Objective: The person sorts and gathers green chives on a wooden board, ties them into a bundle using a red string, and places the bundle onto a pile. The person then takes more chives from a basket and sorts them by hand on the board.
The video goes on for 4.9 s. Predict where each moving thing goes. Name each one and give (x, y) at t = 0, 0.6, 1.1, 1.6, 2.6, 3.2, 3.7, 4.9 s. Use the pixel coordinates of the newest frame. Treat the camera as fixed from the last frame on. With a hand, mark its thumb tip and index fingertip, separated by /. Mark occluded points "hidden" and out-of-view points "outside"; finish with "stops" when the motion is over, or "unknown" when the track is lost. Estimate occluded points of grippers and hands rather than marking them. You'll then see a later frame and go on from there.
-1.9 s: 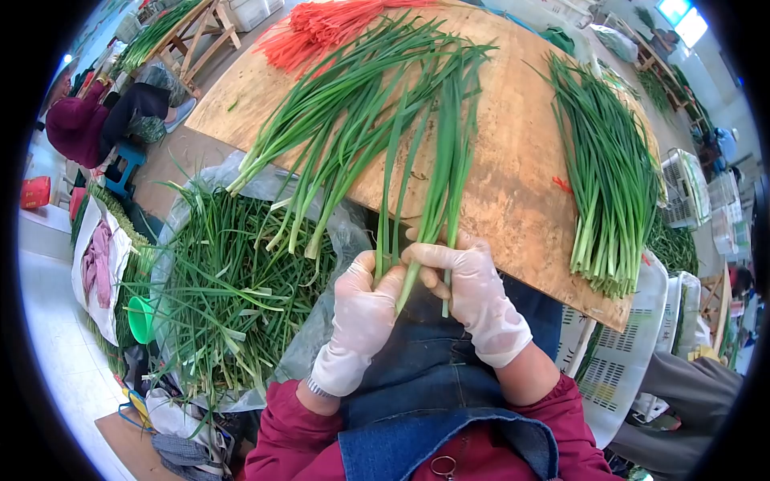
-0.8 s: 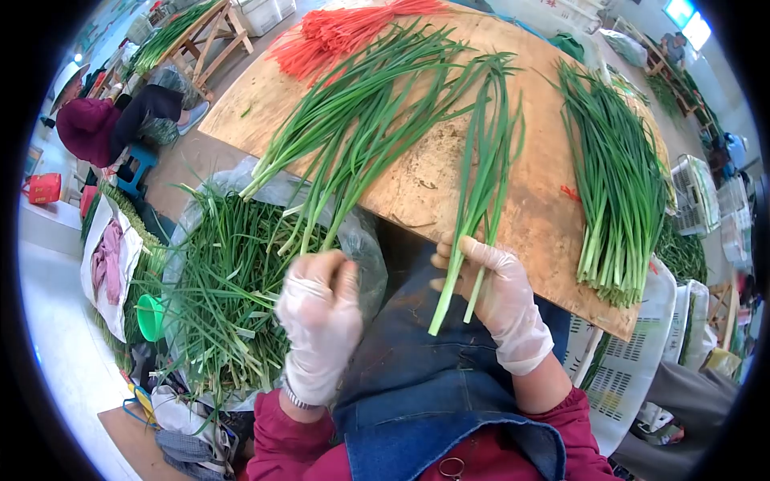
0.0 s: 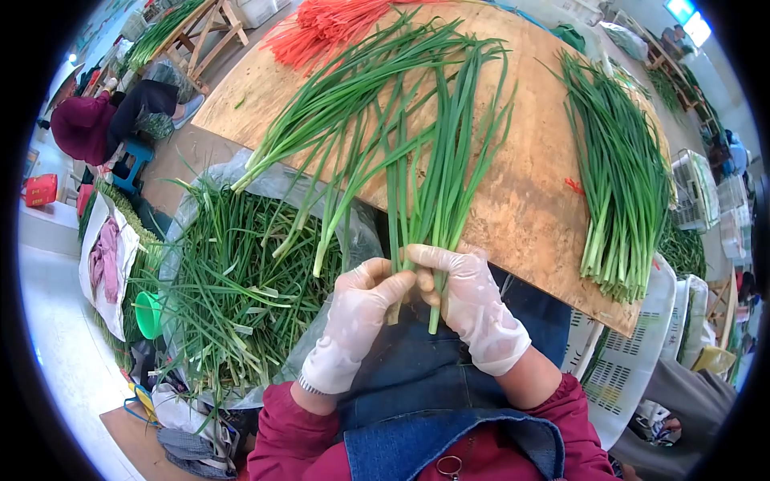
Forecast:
handful of green chives: (451, 186) (471, 180) (455, 173) (468, 176) (459, 160) (463, 173) (458, 164) (493, 153)
left hand: (404, 271)/(408, 278) (351, 295)/(356, 304) (405, 269)/(403, 268) (378, 291)/(381, 300) (409, 244)/(413, 250) (251, 311)/(247, 316) (326, 211)/(298, 185) (249, 195)/(226, 176)
right hand: (416, 248)/(415, 252) (445, 229)/(445, 233) (411, 238)/(421, 236) (436, 228)/(438, 232) (419, 217)/(421, 229) (446, 222)/(438, 228) (447, 226)/(434, 224) (478, 204)/(466, 201)

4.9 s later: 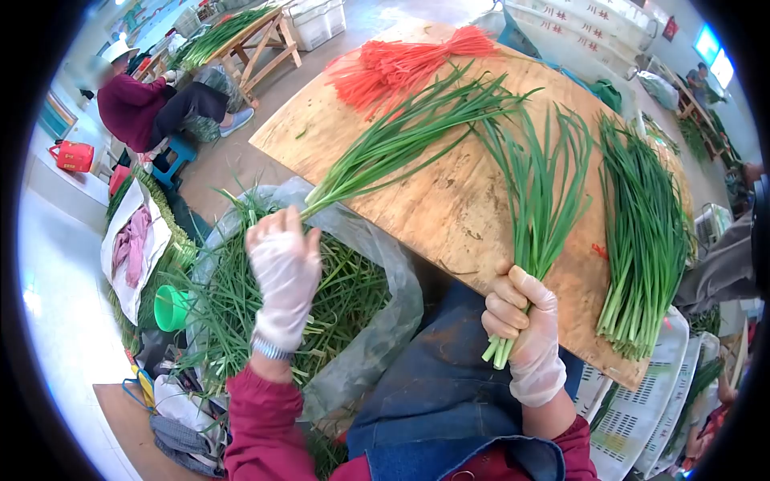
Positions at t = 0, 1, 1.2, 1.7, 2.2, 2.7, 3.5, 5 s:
handful of green chives: (537, 228) (487, 235) (489, 236) (494, 239) (506, 242) (511, 237) (506, 249) (517, 247)
loose green chive stalks: (391, 142) (391, 142) (391, 142) (391, 142) (420, 207) (470, 237) (480, 244) hidden
left hand: (310, 229)/(291, 208) (424, 305)/(429, 308) (393, 321)/(401, 328) (347, 317)/(345, 306) (391, 293)/(394, 283) (431, 346)/(437, 313) (429, 320)/(437, 321) (289, 316)/(300, 315)
right hand: (519, 270)/(510, 267) (450, 283)/(444, 290) (464, 275)/(455, 280) (475, 287)/(460, 278) (487, 284)/(474, 281) (469, 286)/(469, 290) (478, 294)/(476, 298) (493, 285)/(479, 284)

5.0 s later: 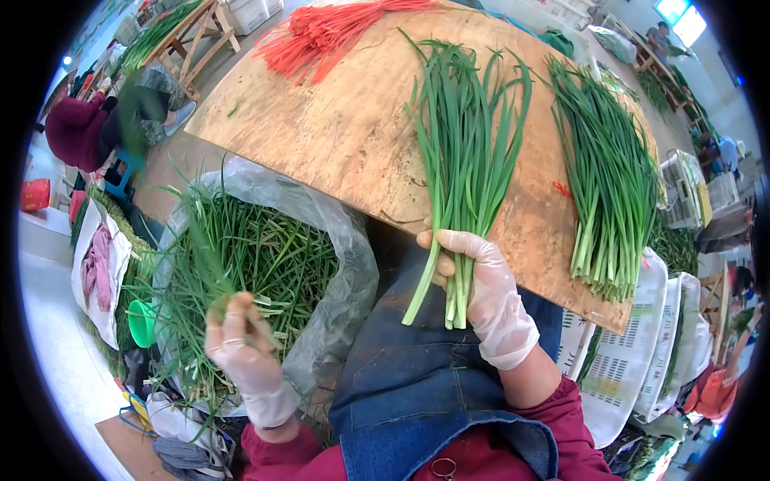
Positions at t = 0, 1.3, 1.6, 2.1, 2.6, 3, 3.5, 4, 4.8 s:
handful of green chives: (464, 186) (362, 262) (242, 296) (461, 216) (457, 230) (714, 66) (631, 82) (703, 218) (627, 204)
left hand: (230, 298)/(241, 295) (373, 383)/(371, 363) (340, 415)/(338, 352) (441, 257)/(439, 271) (464, 271)/(465, 253) (661, 201)/(648, 157) (604, 170)/(596, 150) (669, 156)/(646, 158) (598, 203)/(586, 202)
right hand: (444, 231)/(428, 233) (398, 375)/(401, 372) (376, 446)/(346, 410) (436, 295)/(416, 293) (422, 338)/(404, 325) unknown

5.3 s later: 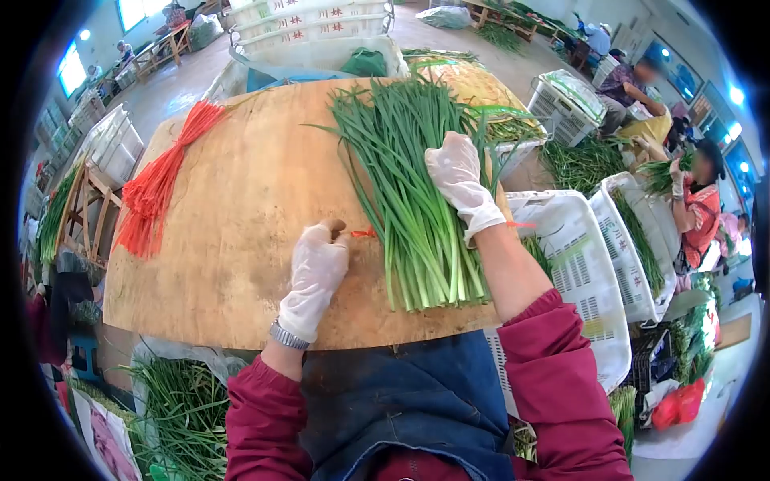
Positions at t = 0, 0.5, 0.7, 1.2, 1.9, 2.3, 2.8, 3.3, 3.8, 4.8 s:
red string: (362, 234) (363, 234) (366, 233) (369, 229) (510, 205) (510, 199) (504, 183) (491, 187) (510, 226) (379, 194)
left hand: (345, 234)/(340, 228) (351, 237)/(353, 234) (357, 236)/(358, 231) (364, 227)/(368, 225) (366, 228)/(366, 227) (367, 226)/(368, 226) (368, 226)/(368, 225) (365, 227)/(366, 226) (359, 227)/(363, 229) (385, 199)/(373, 201)
right hand: (434, 151)/(444, 152) (455, 126)/(471, 147) (472, 126)/(483, 149) (529, 239)/(521, 253) (524, 201)/(520, 195) (518, 196)/(516, 191) (507, 193)/(507, 186) (502, 192)/(503, 185) (528, 216)/(525, 214) (397, 195)/(402, 191)

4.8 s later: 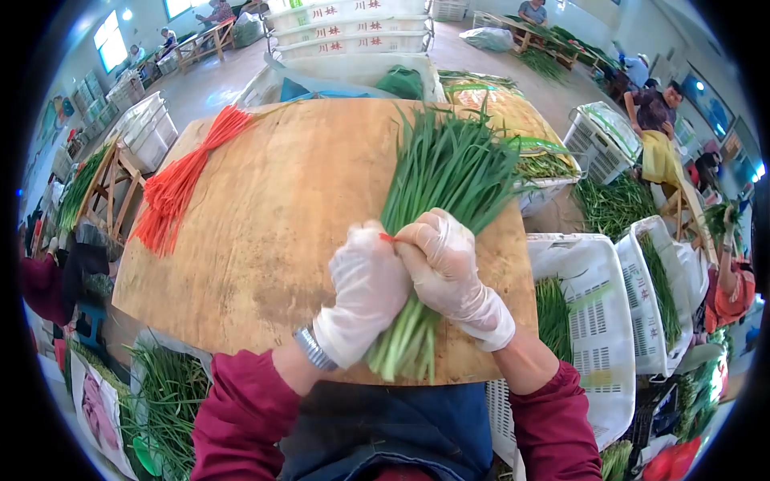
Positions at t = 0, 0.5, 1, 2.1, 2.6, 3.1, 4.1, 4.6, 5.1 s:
large bundle of green chives: (433, 228) (412, 244) (415, 234) (414, 240) (416, 241) (415, 240) (417, 231) (423, 225) (429, 228)
red string: (386, 237) (352, 242) (351, 242) (355, 254) (355, 256) (355, 255) (340, 257) (352, 256) (367, 254)
left hand: (393, 243)/(379, 244) (353, 249)/(356, 249) (362, 253)/(364, 253) (344, 245)/(352, 252) (346, 246)/(350, 247) (344, 243)/(354, 254) (343, 253)/(337, 249) (343, 244)/(346, 242) (360, 244)/(367, 249)
right hand: (401, 245)/(406, 242) (366, 243)/(374, 244) (359, 247)/(361, 244) (361, 257)/(366, 254) (363, 258)/(365, 256) (362, 259)/(366, 258) (352, 259)/(355, 254) (359, 254)/(356, 222) (368, 251)/(375, 222)

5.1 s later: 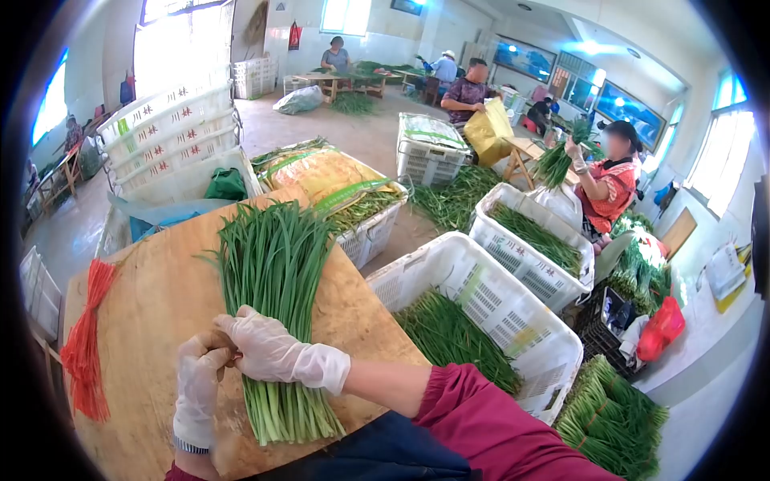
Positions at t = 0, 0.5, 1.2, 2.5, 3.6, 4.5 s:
large bundle of green chives: (274, 315) (275, 313) (257, 313) (195, 278) (216, 357) (237, 372)
red string: (235, 357) (243, 359) (253, 351) (239, 336) (288, 380) (290, 395)
left hand: (224, 353)/(231, 354) (227, 350)/(232, 353) (206, 340)/(210, 346) (181, 331)/(185, 314) (273, 387)/(275, 382) (287, 413)/(289, 419)
right hand: (235, 354)/(229, 331) (258, 350)/(245, 316) (284, 304)/(306, 309) (178, 200)/(175, 193) (188, 331)/(195, 316) (299, 385)/(281, 326)

